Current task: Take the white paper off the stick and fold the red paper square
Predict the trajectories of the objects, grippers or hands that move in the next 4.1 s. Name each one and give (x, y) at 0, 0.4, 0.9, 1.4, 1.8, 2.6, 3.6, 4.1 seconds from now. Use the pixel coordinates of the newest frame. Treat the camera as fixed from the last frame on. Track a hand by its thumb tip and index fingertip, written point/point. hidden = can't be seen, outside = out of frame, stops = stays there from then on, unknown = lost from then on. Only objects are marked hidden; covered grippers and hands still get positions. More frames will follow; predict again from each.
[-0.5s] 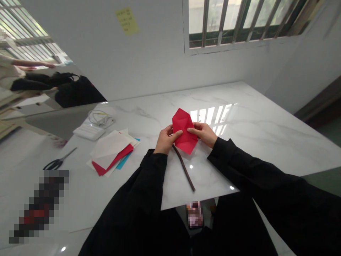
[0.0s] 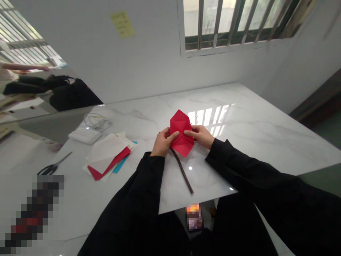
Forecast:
red folded paper: (182, 133) (181, 134) (187, 126) (189, 124) (183, 122) (180, 130) (176, 126) (180, 127)
left hand: (180, 132)/(179, 128) (179, 132)/(178, 128) (177, 131)/(173, 122) (185, 136)/(182, 136) (181, 132)/(177, 129) (179, 132)/(171, 122) (169, 127)/(166, 126) (174, 136)/(175, 133)
right hand: (183, 132)/(181, 130) (183, 132)/(181, 130) (186, 126)/(188, 126) (187, 127)/(188, 123) (188, 126)/(189, 116) (186, 131)/(186, 128) (187, 133)/(183, 129) (188, 133)/(185, 131)

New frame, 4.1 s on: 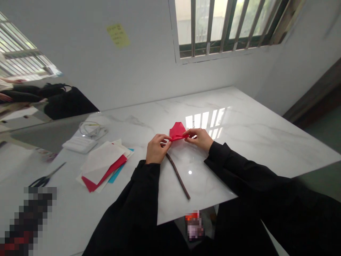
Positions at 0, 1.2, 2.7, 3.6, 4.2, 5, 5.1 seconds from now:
red folded paper: (177, 132) (176, 134) (175, 139) (172, 142) (172, 142) (172, 133) (172, 131)
left hand: (172, 142)/(172, 139) (170, 143)/(170, 142) (172, 149)/(172, 149) (169, 152)/(170, 146) (167, 151)/(172, 150) (172, 138)/(166, 134) (171, 136)/(167, 135)
right hand: (186, 139)/(183, 136) (186, 141)/(185, 141) (187, 146)/(185, 145) (182, 146)/(178, 144) (179, 147)/(175, 147) (180, 141)/(178, 130) (179, 140)/(178, 129)

